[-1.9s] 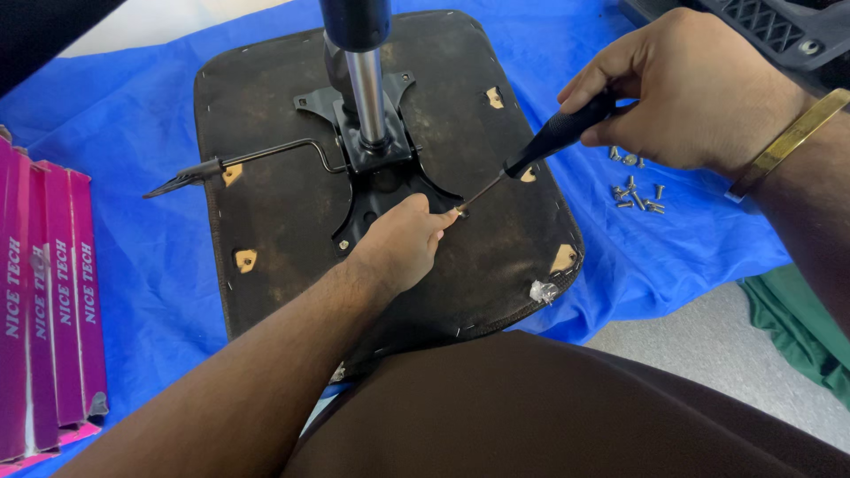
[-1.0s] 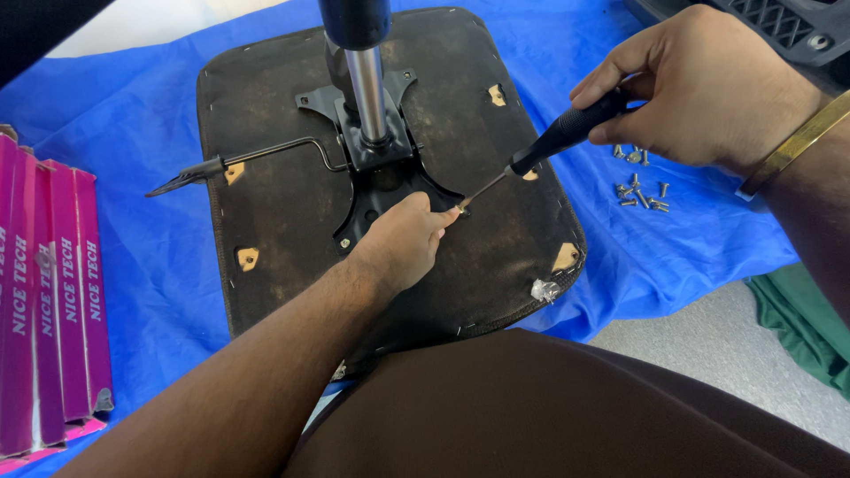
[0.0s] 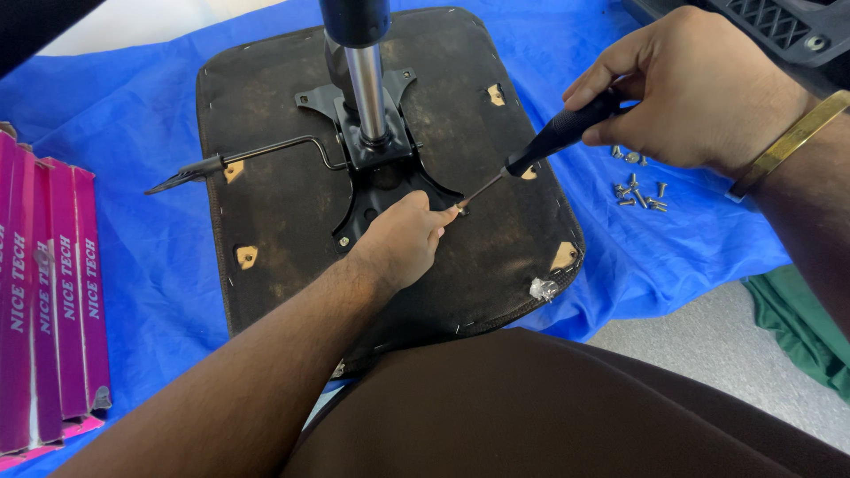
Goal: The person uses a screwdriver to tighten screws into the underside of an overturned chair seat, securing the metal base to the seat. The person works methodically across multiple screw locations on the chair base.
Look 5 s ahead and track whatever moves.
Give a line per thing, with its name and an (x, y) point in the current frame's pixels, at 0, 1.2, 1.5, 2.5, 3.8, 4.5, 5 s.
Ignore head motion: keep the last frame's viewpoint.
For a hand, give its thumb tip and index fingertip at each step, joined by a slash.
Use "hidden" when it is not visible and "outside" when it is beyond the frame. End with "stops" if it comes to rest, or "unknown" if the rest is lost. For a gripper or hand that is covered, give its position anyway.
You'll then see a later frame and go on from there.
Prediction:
black-handled screwdriver: (535, 147) (513, 142) (531, 145) (525, 166) (527, 170) (520, 167) (479, 161)
right hand: (585, 140)/(575, 109) (535, 123)/(542, 81) (567, 126)/(572, 95) (542, 184)/(544, 172) (545, 184)/(561, 164) (537, 178)/(554, 162) (500, 158)/(507, 143)

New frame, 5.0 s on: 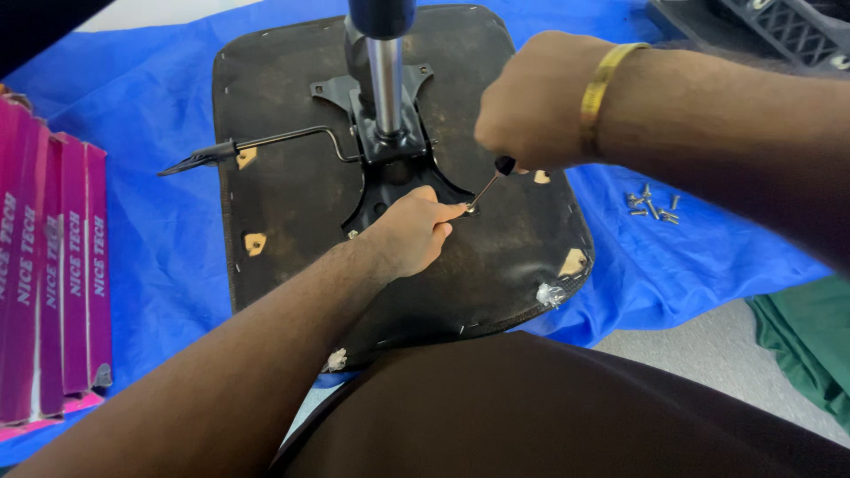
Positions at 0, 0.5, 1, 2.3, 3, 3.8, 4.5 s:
black-handled screwdriver: (506, 162) (507, 152) (531, 163) (548, 190) (540, 216) (531, 233) (498, 271)
left hand: (447, 228)/(467, 210) (448, 229)/(466, 212) (447, 227)/(460, 201) (461, 267)/(462, 216) (460, 270)/(456, 211) (461, 253)/(461, 212) (459, 261)/(463, 216)
right hand: (527, 161)/(536, 146) (522, 166)/(542, 138) (528, 170)/(562, 161) (529, 219)/(552, 181) (525, 217)/(553, 229) (519, 239)/(546, 253) (478, 268)/(498, 282)

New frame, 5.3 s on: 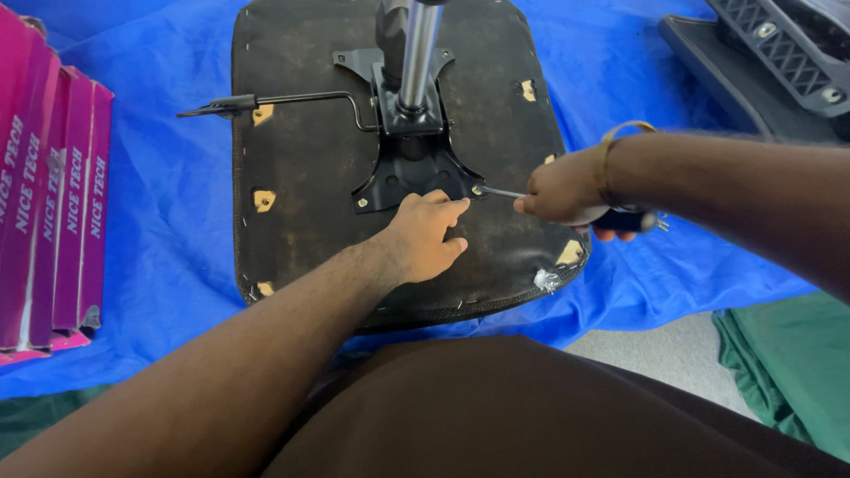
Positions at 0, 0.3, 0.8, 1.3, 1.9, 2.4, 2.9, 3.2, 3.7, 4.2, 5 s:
black-handled screwdriver: (551, 203) (540, 217) (546, 208) (554, 196) (538, 192) (534, 185) (543, 214) (543, 199) (559, 206) (552, 204) (532, 179)
left hand: (460, 246)/(464, 204) (461, 246)/(465, 206) (458, 240)/(463, 198) (447, 227)/(463, 197) stops
right hand: (512, 199)/(546, 217) (503, 205)/(531, 233) (499, 202)/(536, 224) (526, 207)/(554, 202) (528, 196)/(555, 206) (531, 192)/(555, 201) (519, 207)/(536, 233) (524, 196)/(556, 219) (520, 199)/(550, 225) (535, 219)/(543, 197) (537, 183)/(549, 192)

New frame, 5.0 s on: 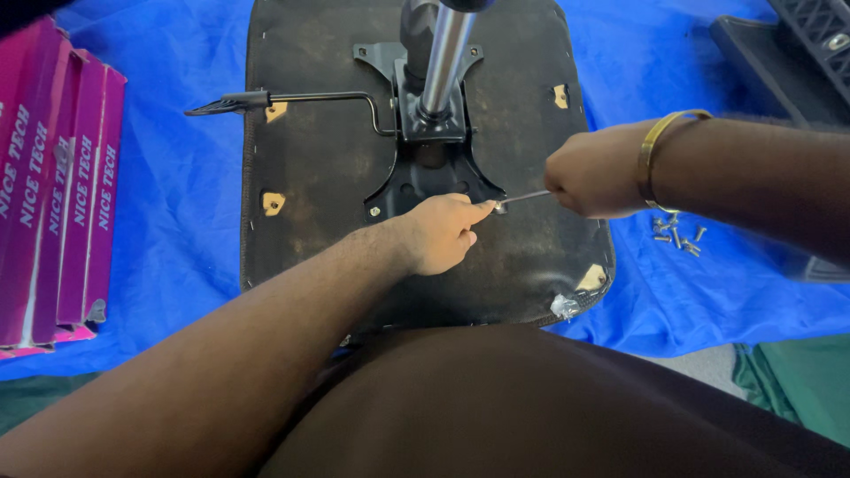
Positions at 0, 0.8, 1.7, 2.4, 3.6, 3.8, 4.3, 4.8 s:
black-handled screwdriver: (560, 190) (559, 200) (588, 241) (559, 209) (547, 207) (548, 216) (571, 242) (562, 249)
right hand: (565, 195)/(577, 204) (566, 215)/(564, 221) (536, 223)/(560, 250) (546, 208)/(557, 224) (539, 217)/(548, 225) (531, 221)/(552, 234) (517, 221)/(547, 251) (513, 224)/(532, 251)

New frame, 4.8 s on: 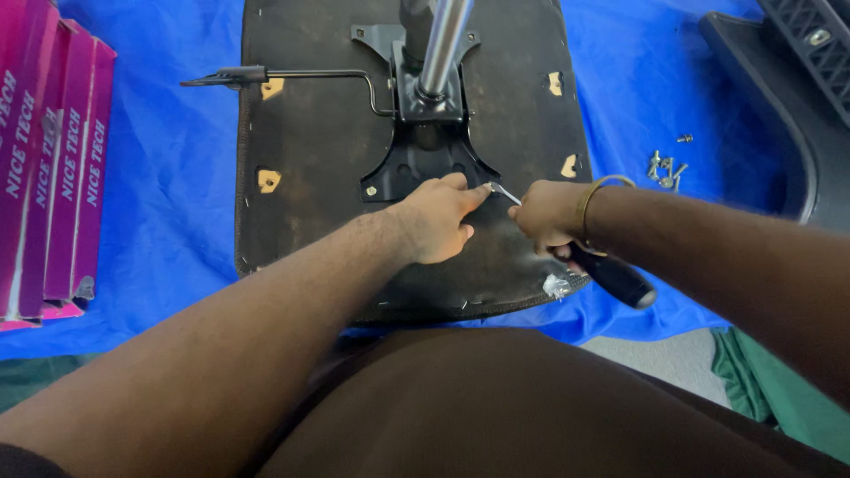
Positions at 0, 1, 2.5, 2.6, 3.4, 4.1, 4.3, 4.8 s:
black-handled screwdriver: (558, 236) (655, 263) (655, 258) (662, 262) (651, 274) stops
brass hex-head bolt: (490, 187) (507, 189) stops
small silver screw: hidden hidden (621, 241) (622, 245) (606, 261) (607, 261) (605, 261) (604, 254)
left hand: (467, 232)/(485, 186) (462, 326)/(465, 260) (407, 276)/(410, 247) (407, 276)/(408, 248) (406, 276)/(405, 247) (403, 276)/(402, 246) (410, 268)/(407, 245) (611, 268)/(604, 252)
right hand: (510, 210)/(528, 238) (632, 242)/(635, 243) (619, 247)/(626, 250) (620, 253)/(625, 255) (603, 274)/(617, 271) (611, 273)/(611, 264) (608, 276)/(612, 270) (603, 269)/(609, 264)

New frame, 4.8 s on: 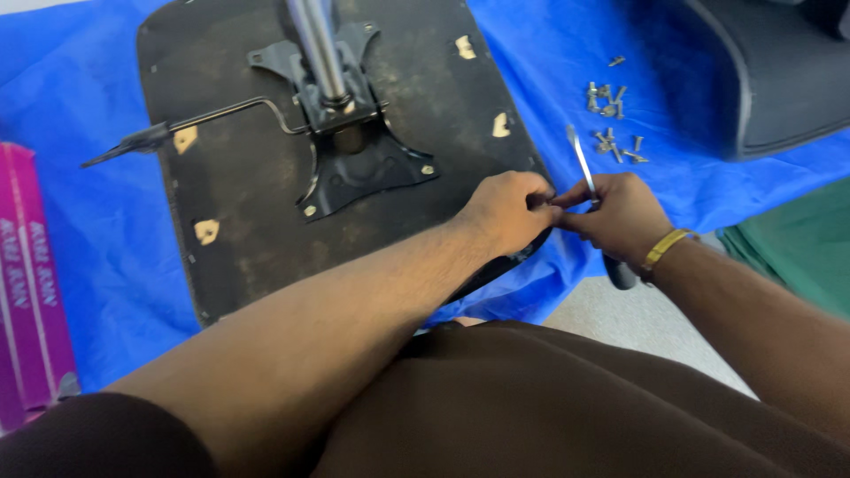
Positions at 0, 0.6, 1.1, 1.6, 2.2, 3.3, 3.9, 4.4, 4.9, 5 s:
black-handled screwdriver: (598, 207) (622, 221) (614, 262) (665, 196) (662, 123) (676, 165) (668, 173) (643, 163) (650, 139) (646, 142)
left hand: (556, 215)/(548, 201) (556, 213)/(555, 204) (557, 216)/(561, 205) (554, 214)/(552, 205) (554, 196)/(556, 191) (552, 211)/(553, 210) (558, 211)/(557, 204) (561, 217)/(552, 209) (561, 208)/(552, 204) (560, 209)/(552, 207)
right hand: (551, 218)/(558, 211) (584, 216)/(587, 212) (587, 290)/(584, 260) (670, 226)/(671, 169) (772, 115)/(682, 109) (704, 166)/(684, 156) (686, 162)/(672, 164) (650, 153)/(651, 161) (658, 121)/(736, 12) (658, 128)/(696, 44)

